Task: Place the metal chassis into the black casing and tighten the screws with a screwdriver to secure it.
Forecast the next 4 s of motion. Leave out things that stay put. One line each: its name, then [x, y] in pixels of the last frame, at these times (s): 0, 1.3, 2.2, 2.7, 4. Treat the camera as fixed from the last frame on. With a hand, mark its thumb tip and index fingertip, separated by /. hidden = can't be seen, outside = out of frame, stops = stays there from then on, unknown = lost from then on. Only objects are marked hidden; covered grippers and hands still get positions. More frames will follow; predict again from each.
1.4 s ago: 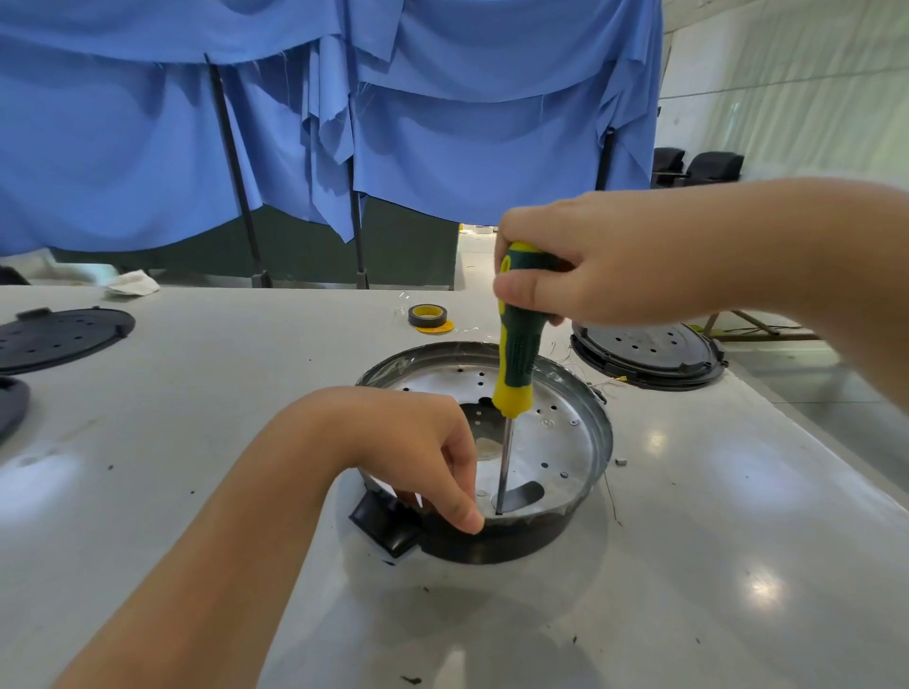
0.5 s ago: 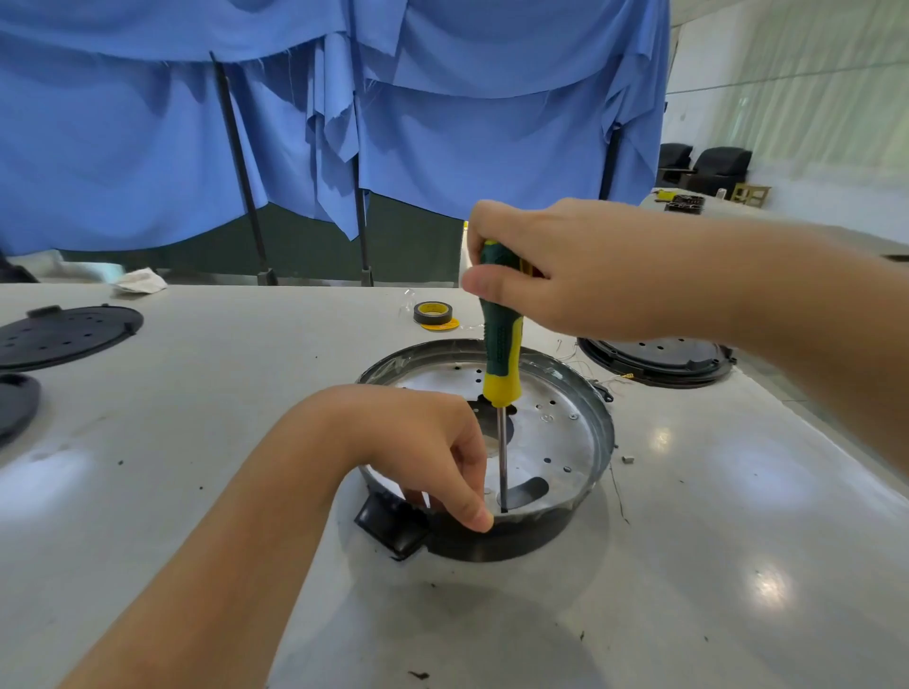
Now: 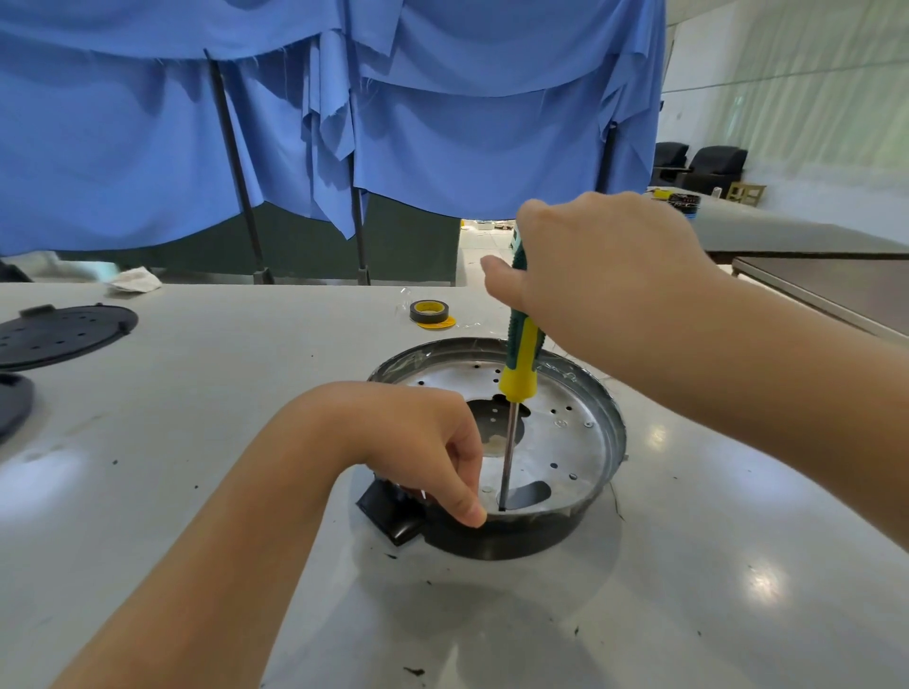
green and yellow screwdriver: [521, 358] [668, 376] [652, 395] [646, 407] [645, 400]
round black casing: [494, 452] [484, 445] [484, 449] [485, 449] [482, 471]
round perforated metal chassis: [497, 432] [487, 427] [479, 429] [478, 430] [478, 452]
left hand: [493, 516]/[473, 512] [511, 434]/[479, 450] [442, 413]/[440, 391] [443, 414]/[440, 392] [341, 405]/[340, 412]
right hand: [482, 236]/[560, 255] [728, 368]/[711, 387] [686, 409]/[688, 410] [639, 429]/[636, 416] [607, 421]/[620, 429]

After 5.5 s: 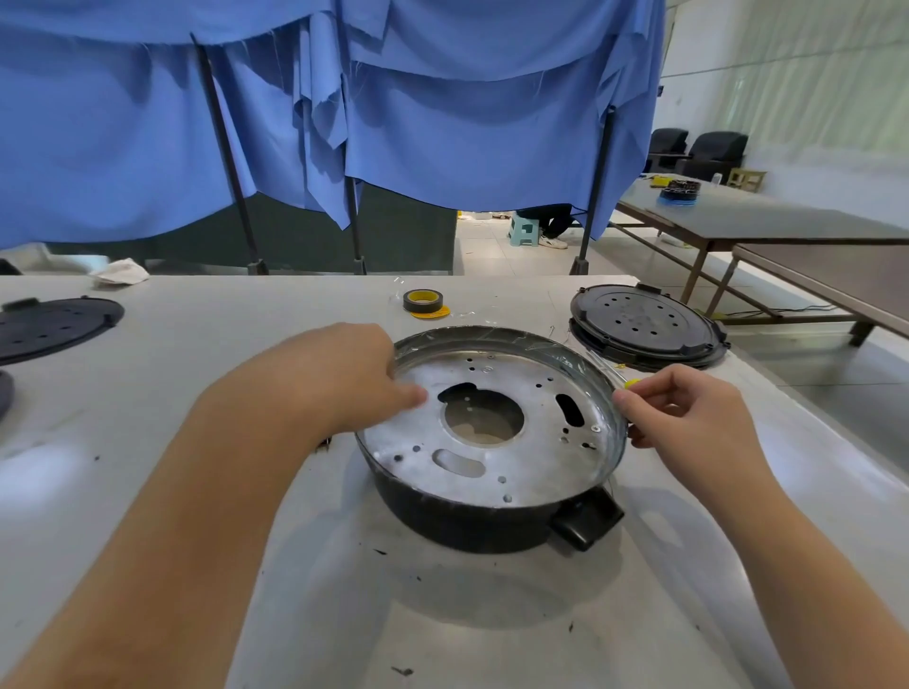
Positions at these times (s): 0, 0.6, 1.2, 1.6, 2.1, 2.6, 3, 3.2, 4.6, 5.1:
round black casing: [489, 440] [493, 422] [499, 341] [468, 305] [452, 287] [454, 287] [464, 288] [468, 287] [474, 422] [474, 432]
round perforated metal chassis: [484, 423] [497, 404] hidden hidden hidden hidden hidden hidden [478, 394] [479, 401]
left hand: [434, 383]/[385, 394] [497, 486]/[473, 468] [500, 300]/[486, 313] [440, 246]/[434, 279] [401, 225]/[409, 258] [407, 230]/[416, 261] [425, 234]/[429, 266] [427, 237]/[432, 268] [514, 496]/[489, 484] [505, 524]/[491, 505]
right hand: [616, 393]/[625, 402] [626, 369]/[624, 370] [647, 347]/[647, 332] [524, 394]/[527, 394] [491, 287]/[489, 286] [485, 296]/[485, 296] [490, 309]/[486, 314] [487, 312]/[481, 325] [544, 512]/[513, 518] [611, 544]/[555, 487]

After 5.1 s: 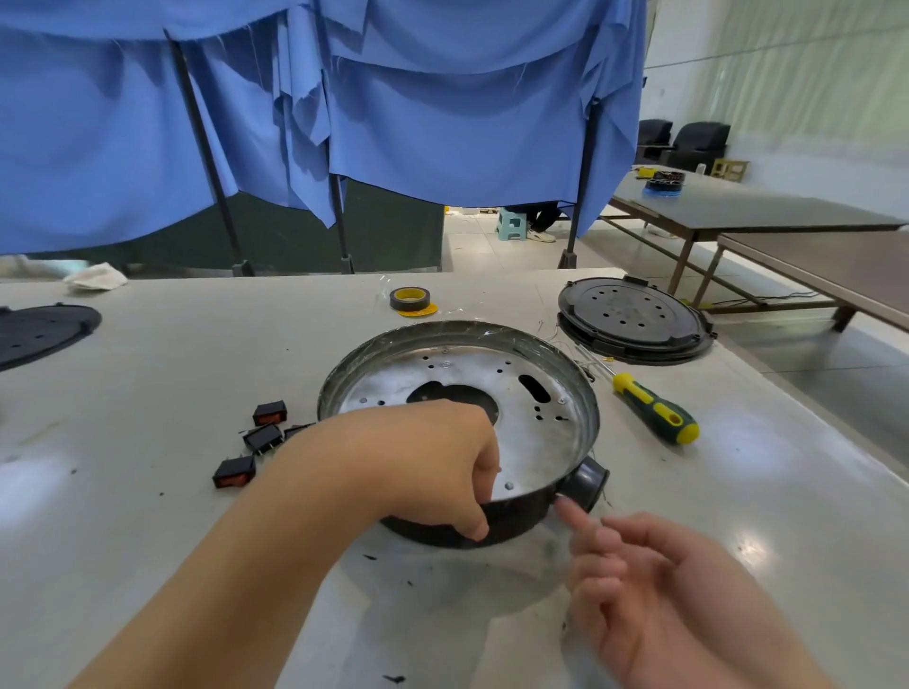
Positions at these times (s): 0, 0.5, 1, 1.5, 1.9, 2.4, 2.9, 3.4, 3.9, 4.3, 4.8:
round perforated metal chassis: [466, 401] [465, 407] [464, 406] [465, 406] [465, 414] [449, 419] [447, 414] [450, 415] [453, 415] [463, 412] [463, 411]
long silver screw: hidden hidden hidden [605, 443] [613, 424] [479, 459] [462, 481] [465, 492] [462, 501] stops
left hand: [494, 525]/[480, 506] [495, 525]/[483, 508] [494, 521]/[483, 510] [488, 526]/[478, 510] [482, 524]/[458, 503] [452, 481]/[422, 469] [466, 487]/[431, 466] [463, 491]/[430, 472] [461, 483]/[433, 470] [480, 499]/[451, 481] [480, 501]/[451, 481]
right hand: [600, 543]/[544, 485] [609, 412]/[606, 411] [591, 418]/[583, 413] [609, 457]/[611, 469] [608, 431]/[593, 412] [468, 440]/[461, 433] [462, 463]/[454, 459] [455, 480]/[458, 475] [473, 452]/[474, 438] [589, 376]/[603, 379] [606, 407]/[629, 372]

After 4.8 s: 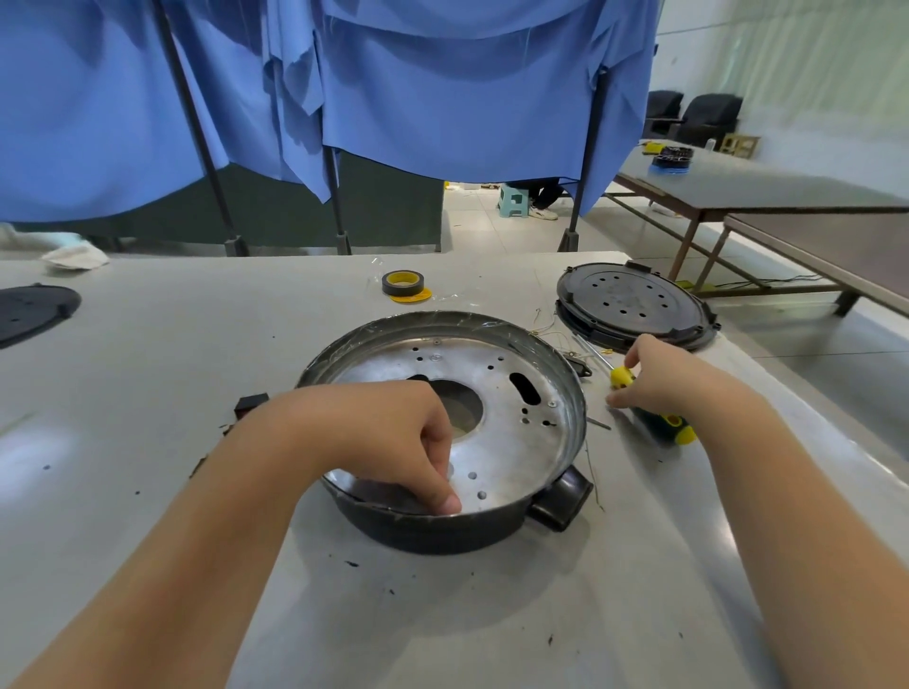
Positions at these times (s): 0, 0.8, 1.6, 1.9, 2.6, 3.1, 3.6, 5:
green and yellow screwdriver: [632, 389] [661, 335] [540, 363] [508, 334] [453, 301] [441, 300] [443, 309] [404, 294]
left hand: [468, 509]/[438, 487] [463, 506]/[464, 509] [438, 433]/[413, 436] [461, 411]/[475, 416] [472, 445]/[473, 441] [475, 450]/[474, 443] [474, 455]/[472, 448] [468, 485]/[463, 475]
right hand: [604, 403]/[629, 366] [641, 337]/[657, 327] [616, 392]/[572, 345] [608, 351]/[570, 314] [513, 283]/[483, 240] [504, 285]/[475, 232] [494, 290]/[467, 237] [495, 284]/[464, 222]

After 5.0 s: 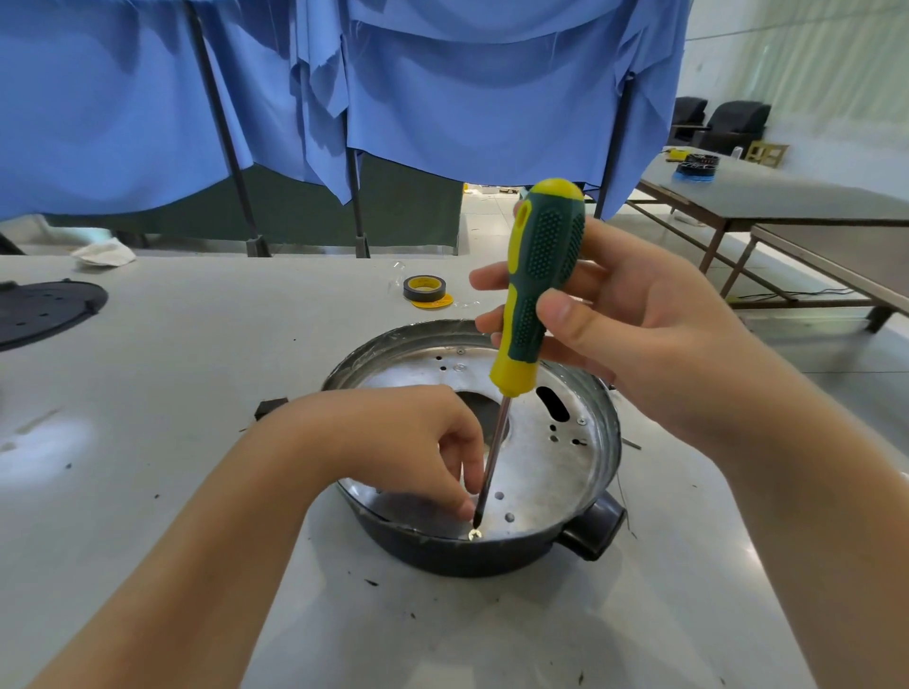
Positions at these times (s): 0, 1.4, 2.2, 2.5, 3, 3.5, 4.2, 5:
green and yellow screwdriver: [521, 347] [514, 355] [517, 357] [517, 356] [522, 356] [517, 359] [489, 367] [523, 367]
left hand: [495, 507]/[493, 498] [487, 518]/[459, 494] [484, 522]/[464, 507] [488, 529]/[460, 507] [484, 531]/[463, 506] [485, 527]/[462, 506] [486, 525]/[451, 499] [545, 448]/[534, 401]
right hand: [538, 299]/[507, 232] [528, 312]/[496, 230] [530, 315]/[499, 241] [528, 312]/[502, 240] [537, 314]/[509, 237] [534, 317]/[499, 242] [497, 337]/[454, 252] [454, 335]/[511, 287]

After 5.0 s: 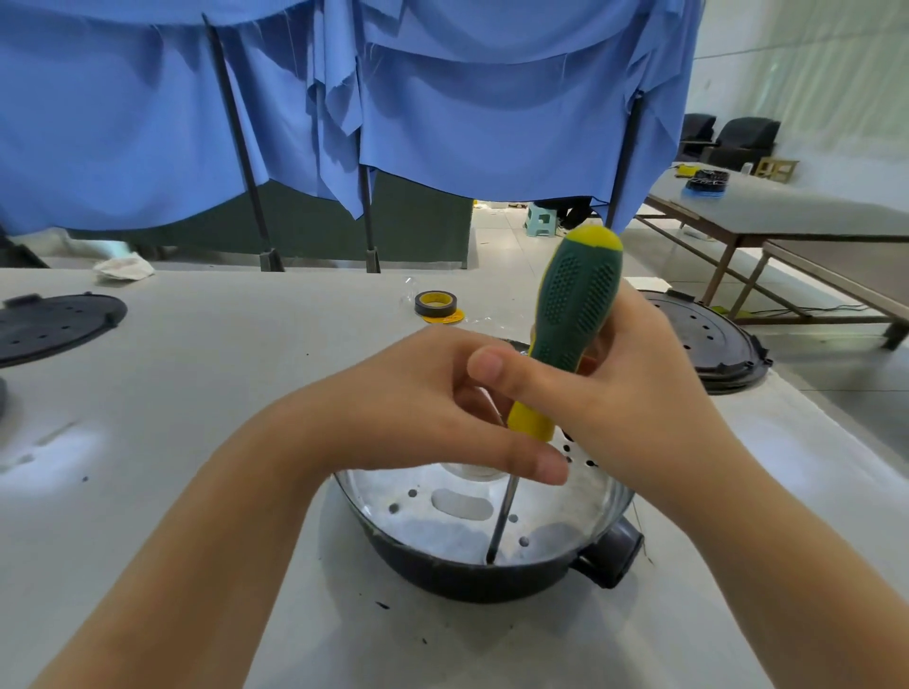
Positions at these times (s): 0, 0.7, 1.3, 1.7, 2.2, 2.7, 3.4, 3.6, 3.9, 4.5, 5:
green and yellow screwdriver: [541, 391] [538, 381] [501, 374] [510, 378] [514, 387] [518, 383] [517, 384] [515, 384] [513, 380] [525, 387] [515, 382]
left hand: [563, 473]/[551, 424] [554, 458]/[554, 397] [518, 418]/[548, 359] [529, 424]/[533, 367] [556, 432]/[576, 354] [525, 424]/[551, 307] [500, 405]/[545, 346] [550, 431]/[569, 356] [545, 424]/[545, 350] [562, 428]/[546, 372] [510, 407]/[545, 348]
right hand: [475, 361]/[529, 310] [481, 406]/[506, 302] [511, 316]/[481, 222] [478, 330]/[522, 237] [484, 341]/[509, 232] [529, 318]/[495, 219] [546, 309]/[501, 194] [501, 330]/[496, 236] [501, 295]/[510, 241] [472, 348]/[547, 254] [515, 321]/[498, 220]

